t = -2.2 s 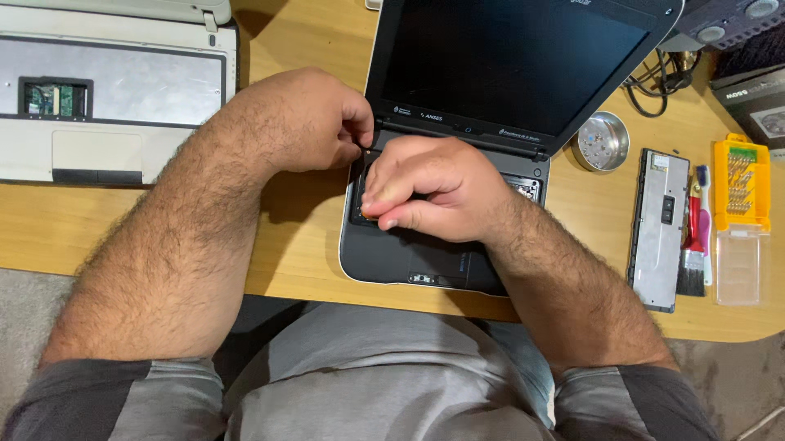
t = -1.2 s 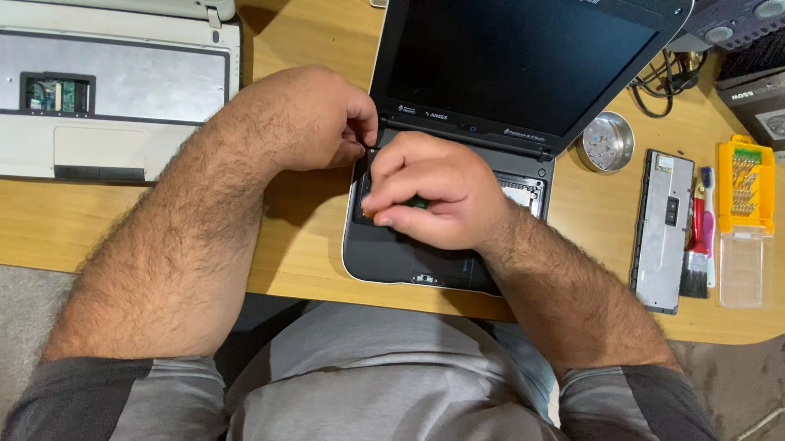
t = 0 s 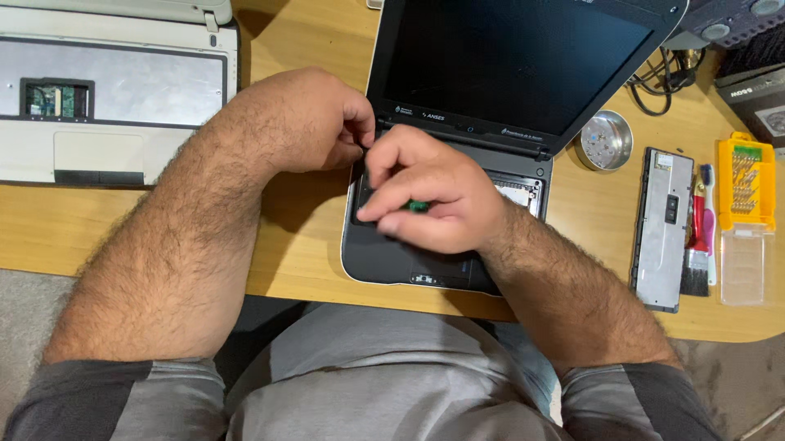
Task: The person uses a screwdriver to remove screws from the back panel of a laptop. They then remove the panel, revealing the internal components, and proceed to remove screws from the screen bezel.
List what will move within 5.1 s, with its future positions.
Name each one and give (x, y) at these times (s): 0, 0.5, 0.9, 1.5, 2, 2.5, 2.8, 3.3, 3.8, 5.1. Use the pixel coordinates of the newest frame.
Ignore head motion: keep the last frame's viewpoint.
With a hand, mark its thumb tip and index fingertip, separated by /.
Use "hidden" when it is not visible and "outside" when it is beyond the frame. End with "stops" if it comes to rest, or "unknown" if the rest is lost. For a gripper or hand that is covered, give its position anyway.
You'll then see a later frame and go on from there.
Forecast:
black netbook with white trim: (466, 136) (466, 135) (465, 136) (465, 136) (465, 137) (465, 137) (465, 137) (465, 136) (465, 137) (482, 134)
red and orange screwdriver: (372, 202) (375, 189) (373, 211) (373, 208) (372, 210) (375, 210) (369, 182) (366, 197) (388, 186) hidden
left hand: (352, 153)/(361, 149) (354, 153)/(363, 149) (353, 154)/(362, 150) (356, 156)/(362, 148) (354, 154)/(362, 150) (355, 153)/(362, 150) (353, 155)/(360, 149) (354, 154)/(361, 148) (353, 165)/(369, 157) (395, 164)/(387, 155)
right hand: (376, 223)/(363, 214) (374, 252)/(361, 219) (372, 224)/(358, 207) (381, 201)/(352, 197) (380, 210)/(351, 204) (394, 193)/(352, 204) (358, 235)/(341, 206) (360, 213)/(343, 203) (397, 178)/(387, 167) (403, 143)/(405, 145)

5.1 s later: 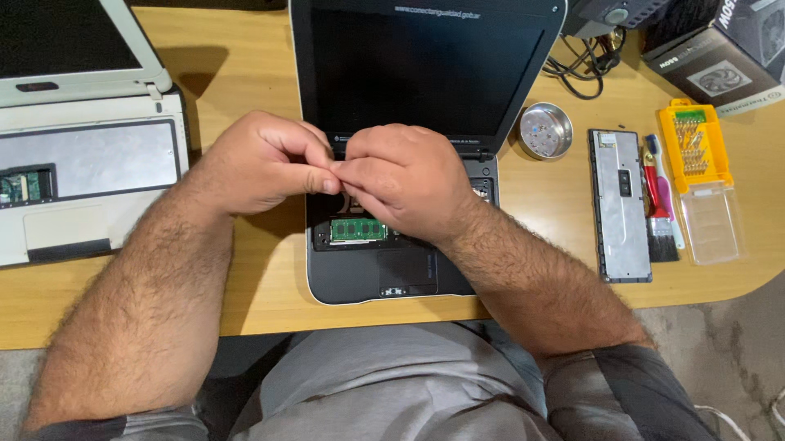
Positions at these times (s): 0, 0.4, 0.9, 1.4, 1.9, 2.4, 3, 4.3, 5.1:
black netbook with white trim: (407, 149) (407, 149) (410, 153) (408, 148) (399, 151) (394, 155) stops
red and orange screwdriver: hidden hidden (587, 121) (530, 126) (319, 160) (321, 167) (319, 169) stops
left hand: (341, 189)/(332, 182) (342, 177)/(339, 170) (313, 159)/(318, 156) (309, 177)/(317, 169) (302, 187)/(303, 175) (299, 185)/(305, 176) stops
right hand: (335, 171)/(337, 172) (372, 158)/(370, 155) (570, 132)/(561, 135) (532, 132)/(536, 94) (321, 157)/(313, 141) (327, 161)/(323, 153) (327, 161)/(322, 154) (342, 163)/(311, 174) (322, 166)/(311, 166)

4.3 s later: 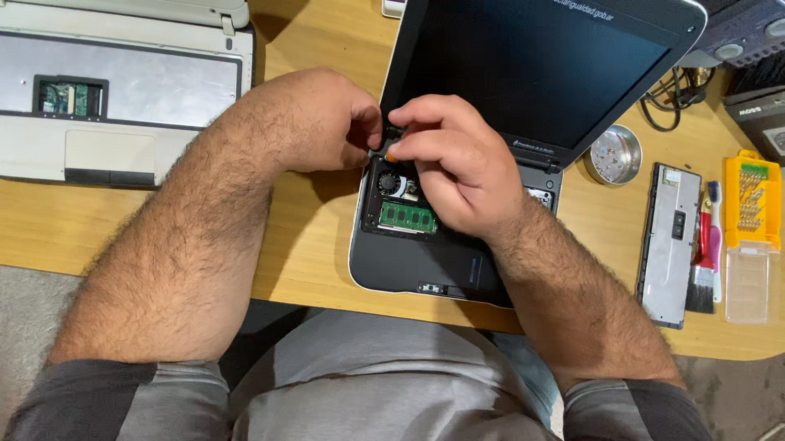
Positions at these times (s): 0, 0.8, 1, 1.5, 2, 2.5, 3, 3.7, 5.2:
black netbook with white trim: (471, 151) (471, 151) (471, 152) (472, 152) (478, 144) (487, 145) (487, 145) (495, 144) (489, 148)
red and orange screwdriver: (392, 153) (394, 151) (395, 151) (409, 146) (455, 135) hidden hidden (667, 153) hidden
left hand: (360, 159)/(370, 154) (360, 158)/(370, 153) (361, 158)/(369, 153) (374, 171)/(378, 152) (390, 151)/(383, 150) (428, 134)/(416, 136) (408, 86)/(402, 93) (403, 83)/(403, 65) (399, 72)/(401, 51)
right hand: (424, 147)/(392, 152) (402, 146)/(394, 144) (416, 145)/(396, 147) (437, 142)/(422, 142) (478, 135)/(462, 152) (426, 130)/(433, 122) (508, 131)/(513, 128) (643, 158)/(630, 152) (624, 134)/(629, 160)

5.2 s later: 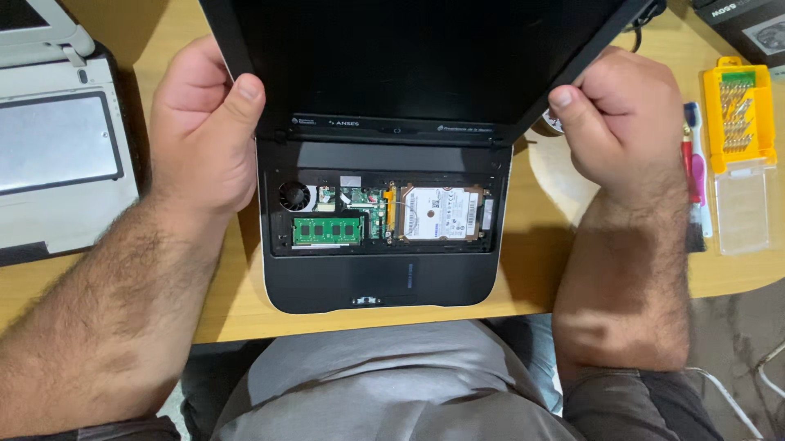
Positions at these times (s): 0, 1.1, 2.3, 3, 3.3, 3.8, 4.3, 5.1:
black netbook with white trim: (392, 142) (383, 188) (348, 250) (384, 176) (371, 131) (362, 111) (359, 114) (362, 104)
red and orange screwdriver: hidden hidden (456, 389) hidden hidden hidden (536, 110) (487, 103)
left hand: (257, 79)/(259, 51) (282, 88)/(304, 50) outside/(233, 14) (197, 59)/(221, 25) (263, 70)/(234, 9) (208, 19)/outside (85, 15)/outside (362, 192)/(372, 149)
right hand: (556, 87)/(571, 113) (646, 73)/(685, 0) (426, 392)/(396, 348) (469, 290)/(490, 244) (419, 279)/(449, 244) (403, 265)/(430, 235) (539, 100)/(548, 82) (487, 86)/(508, 88)

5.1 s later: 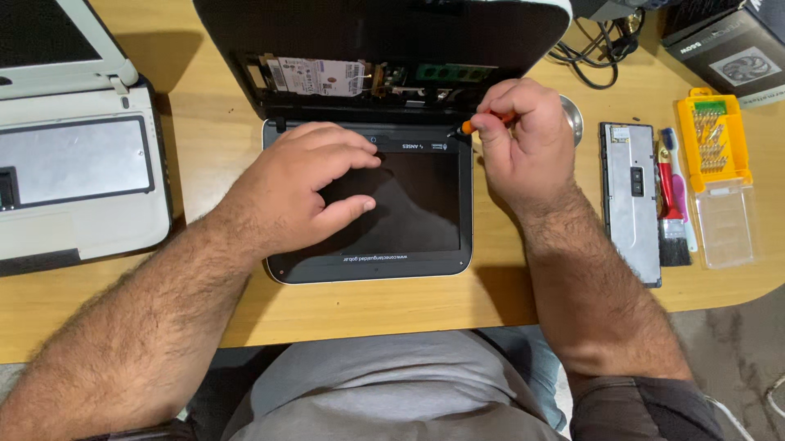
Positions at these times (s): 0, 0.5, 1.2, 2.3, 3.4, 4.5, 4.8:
left hand: (370, 202)/(379, 164) (372, 207)/(378, 170) (371, 208)/(378, 170) (372, 207)/(379, 170) (397, 208)/(395, 169) (395, 199)/(403, 180) (397, 201)/(404, 182)
right hand: (480, 109)/(498, 111) (462, 121)/(504, 109) (475, 105)/(505, 115) (465, 132)/(478, 128) (473, 125)/(481, 106) (509, 116)/(490, 95) (490, 120)/(497, 94)

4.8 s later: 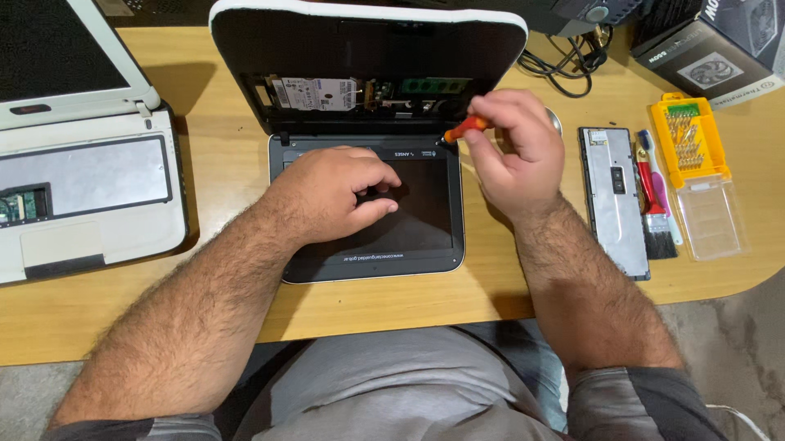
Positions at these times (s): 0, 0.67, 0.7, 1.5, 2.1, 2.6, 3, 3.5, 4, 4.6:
red and orange screwdriver: (467, 127) (462, 135) (462, 135) (459, 137) (464, 133) (480, 131) (466, 157) (486, 158) hidden hidden
tiny screw: hidden hidden hidden hidden hidden (429, 149) (404, 177) (412, 178) (416, 180) hidden
left hand: (390, 204)/(397, 186) (391, 203)/(397, 186) (391, 203)/(397, 186) (392, 205)/(397, 186) (390, 198)/(394, 179) (390, 192)/(394, 166) (404, 186)/(409, 170) (402, 177)/(407, 180) (410, 182)/(417, 187) (410, 180)/(419, 183)
right hand: (469, 126)/(473, 103) (462, 128)/(463, 105) (459, 128)/(463, 106) (458, 132)/(455, 117) (452, 135)/(460, 106) (486, 125)/(497, 105) (479, 157)/(493, 139) (503, 149)/(509, 151) (415, 179)/(417, 176) (417, 180)/(415, 180)

